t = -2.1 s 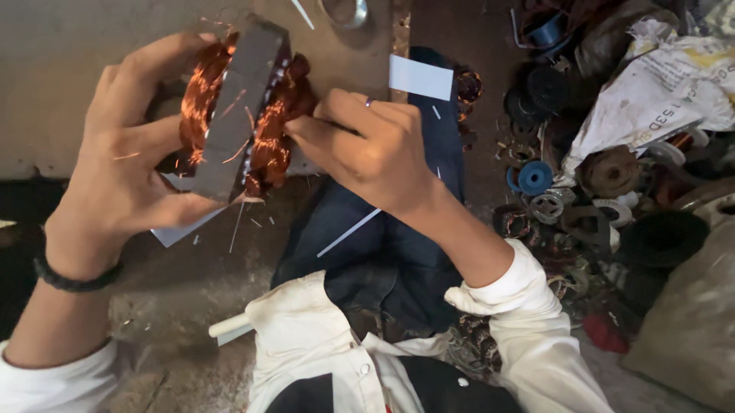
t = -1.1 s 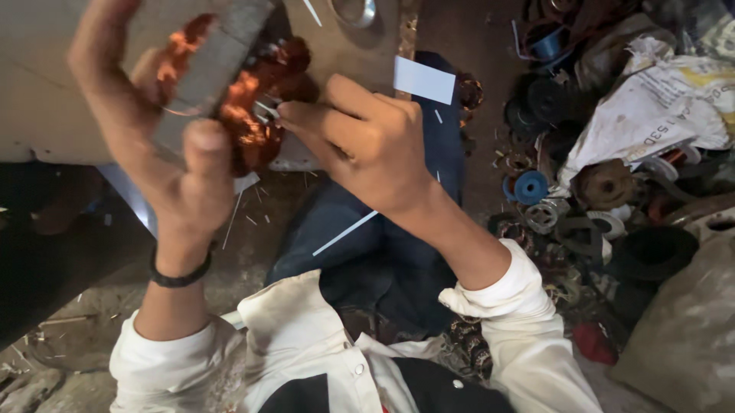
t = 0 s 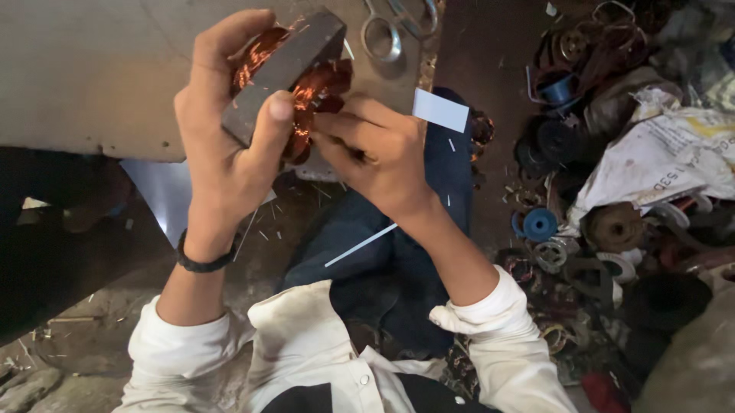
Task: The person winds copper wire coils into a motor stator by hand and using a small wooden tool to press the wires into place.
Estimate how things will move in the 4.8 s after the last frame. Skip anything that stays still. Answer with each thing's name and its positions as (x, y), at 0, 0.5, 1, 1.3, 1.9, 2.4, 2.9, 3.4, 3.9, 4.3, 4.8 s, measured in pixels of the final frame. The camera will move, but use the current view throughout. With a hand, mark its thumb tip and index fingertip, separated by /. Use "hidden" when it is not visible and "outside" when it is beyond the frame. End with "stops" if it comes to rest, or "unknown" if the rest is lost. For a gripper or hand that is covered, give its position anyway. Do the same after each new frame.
motor stator with copper windings: (287, 83) (296, 80) (304, 72) (317, 67) (330, 79) (332, 77) (330, 84) (337, 76) (347, 74) (340, 87) (378, 105)
left hand: (291, 98)/(255, 23) (302, 82)/(266, 19) (313, 80)/(286, 7) (343, 52)/outside (375, 66)/outside (371, 61)/(301, 10) (366, 89)/(325, 28) (374, 79)/(341, 38) (382, 81)/(359, 46) (395, 91)/(357, 47) (423, 147)/(390, 64)
right hand: (317, 129)/(313, 114) (324, 137)/(318, 123) (321, 140)/(319, 121) (329, 123)/(326, 106) (331, 193)/(339, 134) (303, 214)/(334, 146) (345, 166)/(335, 147) (369, 136)/(358, 125) (372, 142)/(363, 130) (355, 167)/(356, 147) (494, 241)/(494, 278)

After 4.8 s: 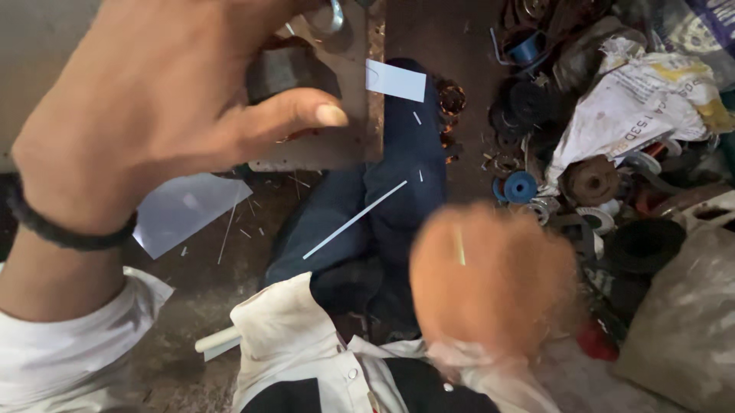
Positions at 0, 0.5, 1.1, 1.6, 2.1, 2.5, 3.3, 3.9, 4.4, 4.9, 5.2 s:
motor stator with copper windings: (289, 78) (286, 126) (243, 126) (246, 113) (245, 118) (254, 120) (242, 118) (239, 125) (241, 117) (242, 127) (238, 124)
left hand: (340, 116)/(299, 34) (336, 177)/(188, 17) (231, 215)/(265, 47) (235, 197)/(159, 117) (249, 153)/(227, 125) (259, 179)/(247, 106) (256, 165)/(216, 139) (185, 130)/(181, 111) (216, 125)/(219, 101) (225, 121)/(231, 103) (217, 108)/(236, 79)
right hand: (435, 208)/(439, 246) (309, 184)/(364, 105) (312, 285)/(303, 267) (311, 149)/(297, 129) (308, 134)/(304, 127) (319, 128)/(304, 119) (309, 130)/(307, 122) (311, 155)/(311, 99) (290, 137)/(293, 110) (333, 150)/(301, 136) (316, 158)/(296, 148)

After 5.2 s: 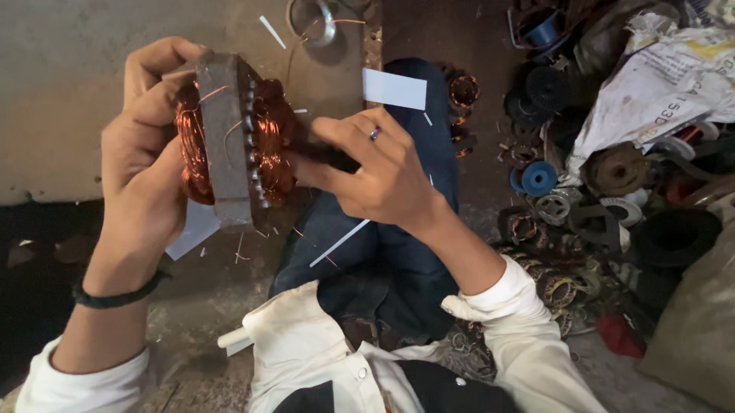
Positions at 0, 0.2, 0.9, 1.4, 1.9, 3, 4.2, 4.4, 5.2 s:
left hand: (208, 127)/(227, 95) (244, 158)/(247, 119) (225, 171)/(219, 148) (235, 165)/(239, 132) (239, 163)/(246, 127) (211, 163)/(224, 108) (220, 137)/(208, 123) (220, 140)/(210, 127) (229, 161)/(228, 126)
right hand: (318, 167)/(296, 160) (321, 165)/(302, 153) (328, 161)/(293, 153) (326, 157)/(301, 143) (330, 150)/(296, 137) (302, 137)/(301, 132) (287, 149)/(293, 141) (294, 145)/(300, 137) (297, 154)/(304, 147)

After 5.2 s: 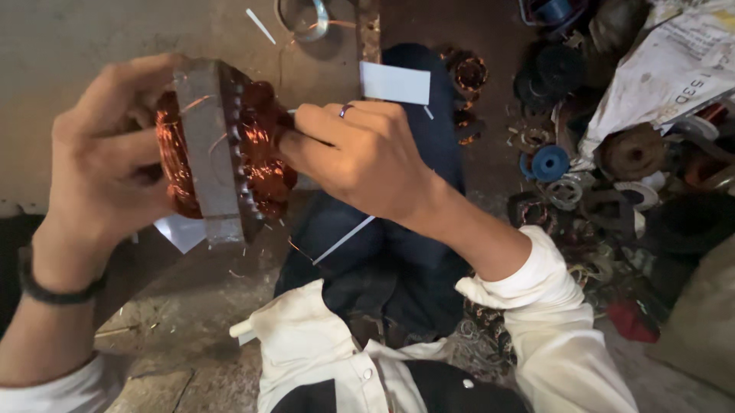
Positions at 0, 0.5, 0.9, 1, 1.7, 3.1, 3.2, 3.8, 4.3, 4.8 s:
motor stator with copper windings: (222, 150) (212, 144) (227, 149) (226, 133) (215, 131) (208, 158) (220, 154) (205, 150) (216, 160) (217, 157)
left hand: (218, 163)/(214, 127) (213, 159)/(190, 133) (203, 171)/(198, 144) (188, 173)/(200, 140) (204, 153)/(188, 118) (222, 171)/(199, 151) (212, 162)/(201, 144) (207, 183)/(193, 161) (212, 180)/(200, 151) (213, 233)/(197, 180)
right hand: (289, 155)/(294, 147) (284, 142)/(298, 142) (304, 159)/(340, 163) (323, 157)/(315, 149) (293, 159)/(279, 130) (274, 154)/(270, 138) (284, 154)/(301, 149) (278, 152)/(275, 145) (285, 156)/(294, 150) (307, 179)/(329, 178)

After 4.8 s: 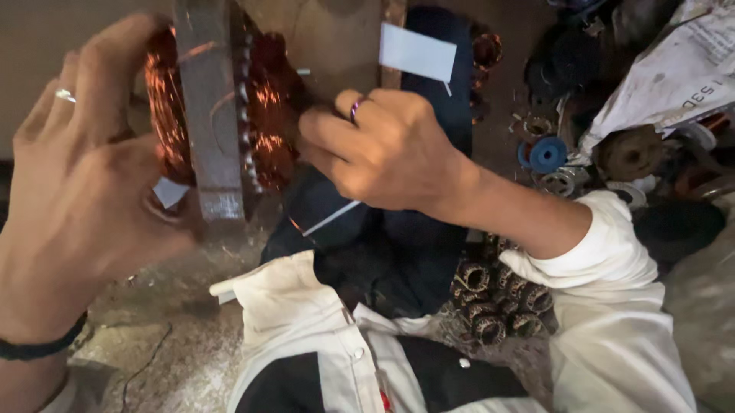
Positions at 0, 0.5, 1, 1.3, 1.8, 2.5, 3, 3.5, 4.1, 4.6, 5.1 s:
motor stator with copper windings: (220, 107) (236, 91) (242, 82) (238, 78) (238, 75) (254, 75) (253, 76) (245, 77) (212, 43) (224, 32) (251, 9)
left hand: (210, 192)/(196, 132) (255, 184)/(234, 83) (253, 170)/(233, 82) (254, 167)/(236, 76) (255, 170)/(242, 71) (255, 174)/(251, 85) (262, 198)/(250, 84) (247, 165)/outside (171, 113)/outside (212, 77)/outside (267, 3)/outside
right hand: (319, 144)/(344, 145) (401, 225)/(402, 187) (419, 181)/(430, 160) (319, 114)/(322, 95) (306, 107)/(309, 89) (303, 107)/(312, 95) (308, 107)/(310, 92) (294, 115)/(293, 97) (288, 109)/(282, 83) (305, 108)/(274, 77) (330, 111)/(310, 88)

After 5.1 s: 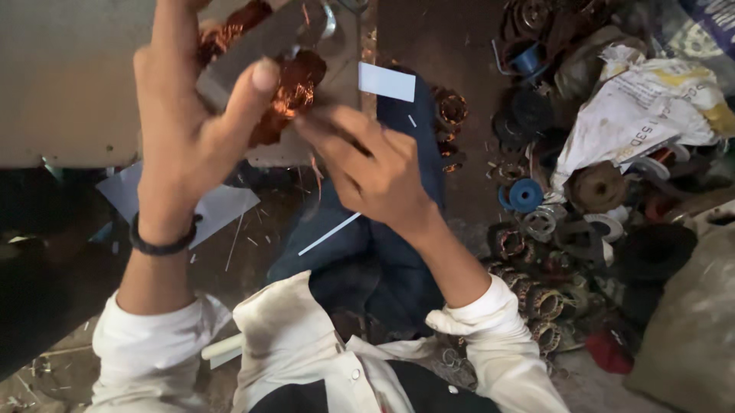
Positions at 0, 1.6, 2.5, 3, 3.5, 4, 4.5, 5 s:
motor stator with copper windings: (262, 67) (238, 61) (264, 68) (237, 64) (255, 70) (253, 63) (231, 70) (237, 70)
left hand: (275, 60)/outside outside (302, 9)/outside outside (271, 25)/(236, 1) (265, 29)/outside outside (250, 2)/outside
right hand: (321, 141)/(305, 123) (277, 125)/(250, 101) (325, 172)/(311, 158) (282, 132)/(253, 112) (294, 132)/(267, 118) (303, 138)/(263, 113) (270, 145)/(250, 118) (279, 228)/(266, 223)

